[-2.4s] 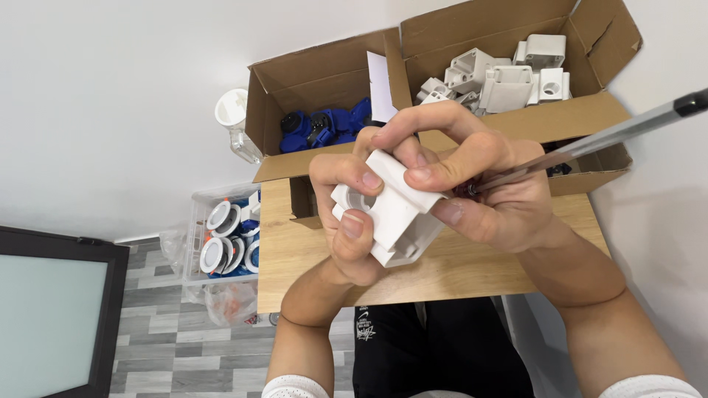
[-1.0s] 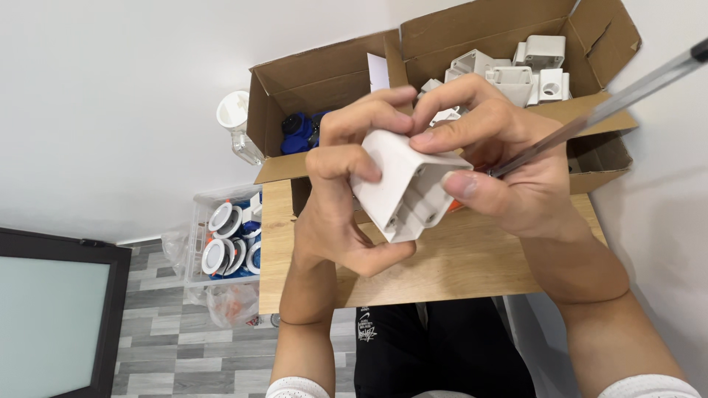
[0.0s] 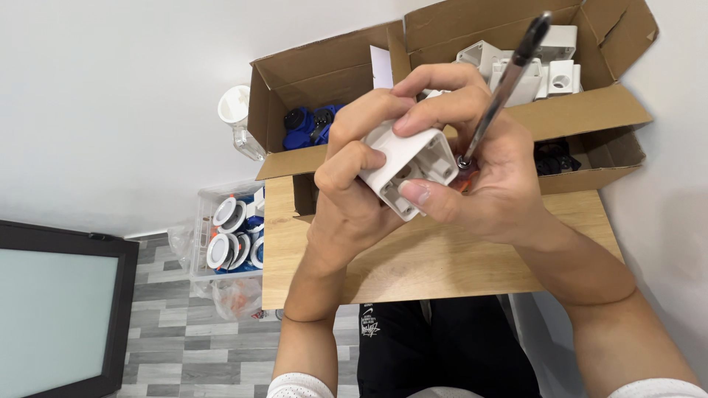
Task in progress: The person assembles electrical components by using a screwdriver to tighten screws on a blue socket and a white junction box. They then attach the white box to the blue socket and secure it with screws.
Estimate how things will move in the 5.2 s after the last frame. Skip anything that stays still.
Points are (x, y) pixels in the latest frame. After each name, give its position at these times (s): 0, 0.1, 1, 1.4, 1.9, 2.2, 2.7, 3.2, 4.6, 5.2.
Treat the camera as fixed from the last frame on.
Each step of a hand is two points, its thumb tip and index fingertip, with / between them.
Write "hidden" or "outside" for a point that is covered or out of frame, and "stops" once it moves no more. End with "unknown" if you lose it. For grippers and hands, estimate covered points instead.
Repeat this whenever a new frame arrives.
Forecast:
white plastic junction box: (407, 169) (406, 167) (414, 159) (417, 161) (419, 161) (419, 160) (419, 160) (419, 160) (413, 162) (410, 165)
orange-handled screwdriver: (478, 133) (474, 132) (466, 130) (467, 129) (468, 128) (469, 126) (469, 126) (468, 125) (463, 127) (461, 130)
left hand: (432, 174)/(374, 168) (427, 171)/(374, 168) (426, 161)/(380, 167) (427, 164)/(385, 171) (431, 161)/(390, 172) (437, 159)/(389, 174) (437, 160)/(392, 172) (434, 158)/(390, 173) (435, 160)/(388, 171) (426, 161)/(382, 173)

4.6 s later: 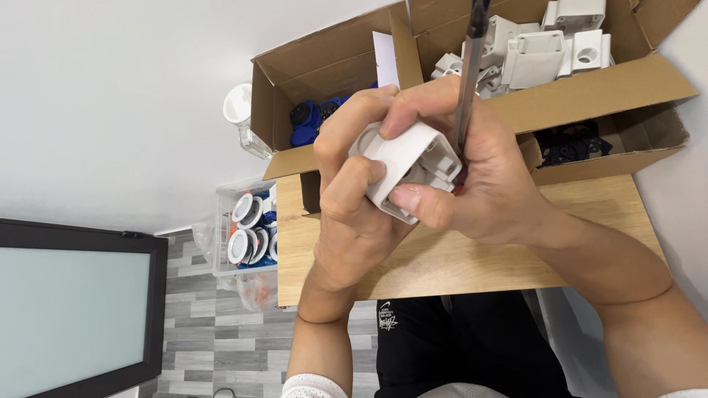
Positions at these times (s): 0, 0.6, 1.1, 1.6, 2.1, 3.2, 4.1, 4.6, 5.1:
white plastic junction box: (407, 169) (404, 172) (403, 172) (399, 166) (328, 151) (345, 153) (340, 141) (343, 141) (349, 143)
orange-handled screwdriver: (461, 127) (460, 131) (459, 130) (454, 128) (585, 98) (502, 170) (497, 168) (496, 172) (502, 167)
left hand: (433, 164)/(378, 182) (422, 167)/(372, 184) (430, 165)/(372, 184) (429, 157)/(365, 170) (393, 170)/(298, 119) (388, 166)/(332, 107) (361, 160)/(340, 90) (361, 163)/(345, 92) (368, 158)/(351, 95)
right hand: (403, 194)/(400, 138) (399, 194)/(397, 142) (399, 198)/(397, 137) (400, 178)/(388, 133) (504, 70)/(482, 90) (465, 165)/(412, 179) (456, 167)/(404, 166) (457, 172)/(404, 170) (463, 173)/(411, 163)

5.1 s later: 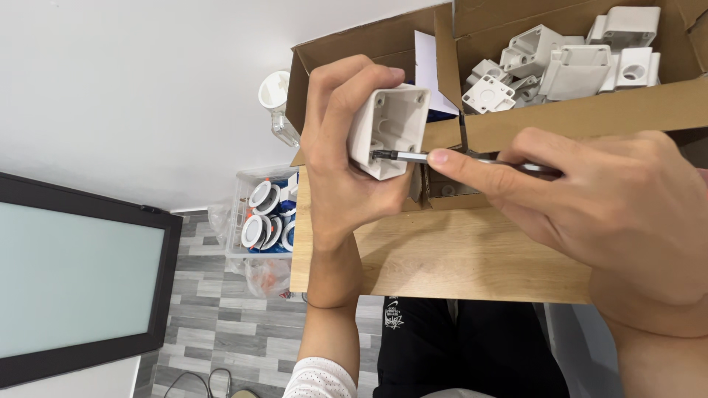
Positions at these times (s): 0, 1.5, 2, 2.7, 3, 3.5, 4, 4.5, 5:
white plastic junction box: (389, 130) (401, 144) (398, 142) (400, 143) (406, 147) (393, 143) (388, 139) (418, 123) (448, 82)
orange-handled screwdriver: (537, 169) (550, 175) (546, 175) (549, 174) (550, 175) (576, 140) (626, 116) (647, 115) (657, 123)
left hand: (405, 148)/(399, 83) (413, 159)/(407, 94) (417, 159)/(406, 95) (419, 161)/(408, 96) (421, 165)/(416, 101) (411, 163)/(405, 97) (406, 168)/(387, 109) (450, 159)/(421, 84) (471, 113)/(441, 45)
right hand: (494, 173)/(445, 158) (521, 177)/(460, 170) (522, 169)/(455, 171) (517, 181)/(459, 173) (530, 165)/(459, 174) (536, 149)/(484, 129) (607, 118)/(584, 79) (623, 107)/(597, 77) (627, 114)/(603, 84)

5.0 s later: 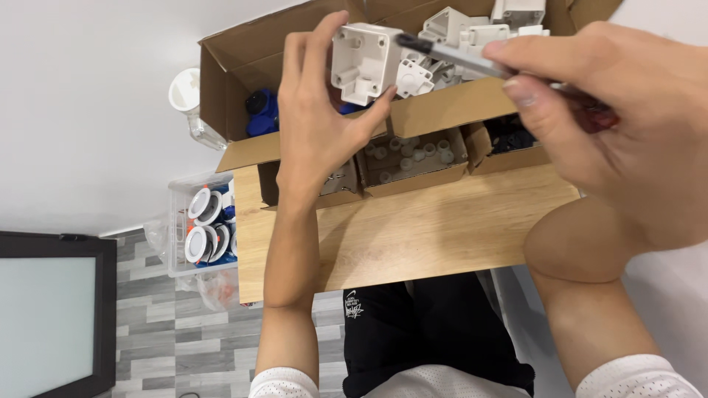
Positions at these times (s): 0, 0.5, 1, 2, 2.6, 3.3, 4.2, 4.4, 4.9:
white plastic junction box: (364, 63) (424, 74) (424, 74) hidden hidden hidden hidden hidden hidden
orange-handled screwdriver: (548, 88) (557, 101) (503, 177) (464, 135) (445, 229) (436, 230) (439, 229) (443, 230) (454, 253)
blue socket with white box: hidden hidden hidden hidden (238, 230) (259, 199) (182, 230) (207, 237) (336, 271)
left hand: (390, 94)/(347, 24) (368, 63)/(323, 8) (371, 196)/(357, 164) (369, 370)/(369, 359) (271, 314)/(264, 306) (292, 200)/(267, 188) (221, 210)/(188, 198) (242, 229)/(206, 220) (351, 280)/(337, 239)
right hand: (522, 82)/(498, 55) (513, 90)/(494, 80) (489, 169)/(464, 154) (459, 129)/(449, 132) (438, 225)/(435, 229) (441, 232)/(433, 230) (434, 232)/(430, 222) (433, 232)/(431, 222) (439, 251)/(436, 238)

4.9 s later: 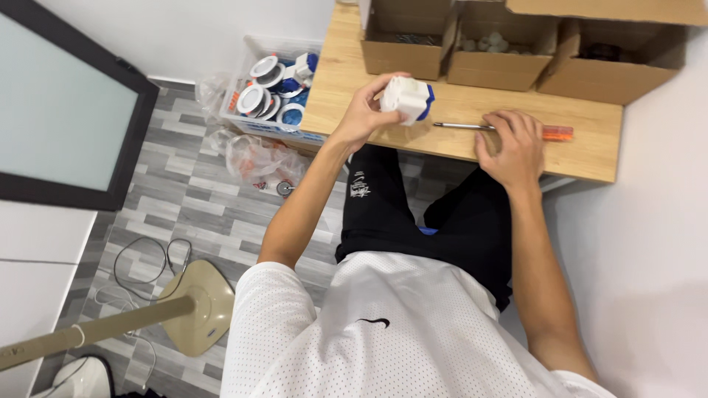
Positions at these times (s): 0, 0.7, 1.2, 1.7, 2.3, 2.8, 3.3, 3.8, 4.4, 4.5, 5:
orange-handled screwdriver: (503, 129) (500, 108) (508, 97) stops
blue socket with white box: (407, 99) (440, 116) (441, 87) (441, 95) (442, 95) (443, 98) (445, 96) (447, 90) (450, 99) stops
small white threaded cable gland: hidden (430, 119) (433, 98) (434, 101) (434, 104) (435, 111) (437, 109) (438, 102) (440, 93) (440, 80) hidden
left hand: (407, 125)/(411, 85) (429, 148)/(437, 114) (436, 120)/(444, 91) (442, 113)/(442, 101) (443, 121)/(418, 110) (446, 128)/(436, 92) (446, 125)/(444, 106) (440, 117)/(431, 100) (449, 107)/(445, 86) (449, 93)/(450, 75) (465, 23)/(462, 21)
right hand: (483, 139)/(486, 125) (488, 110)/(478, 105) (470, 109)/(472, 99) (432, 132)/(450, 102) (434, 131)/(448, 105) (433, 135)/(450, 109) stops

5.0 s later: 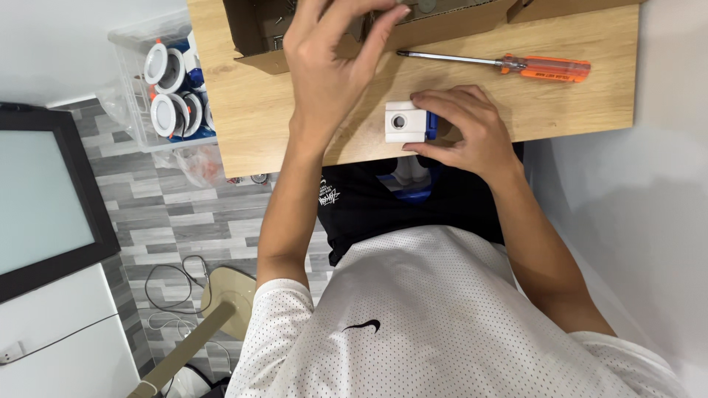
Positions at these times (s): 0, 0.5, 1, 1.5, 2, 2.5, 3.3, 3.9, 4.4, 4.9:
orange-handled screwdriver: (497, 63) (497, 63) (502, 67) (557, 110) (539, 143) (537, 150) stops
left hand: (400, 9)/(393, 10) (444, 146)/(431, 123) (438, 142)/(430, 120) (434, 141)/(427, 119) (444, 148)/(425, 119) stops
right hand: (405, 150)/(417, 107) (474, 125)/(494, 95) (531, 86)/(552, 67) (634, 118)/(632, 120) (615, 143)/(620, 145) (615, 143)/(593, 143) (592, 147)/(592, 152) (592, 146)/(591, 152) (589, 142)/(574, 157) (562, 174)/(587, 141)

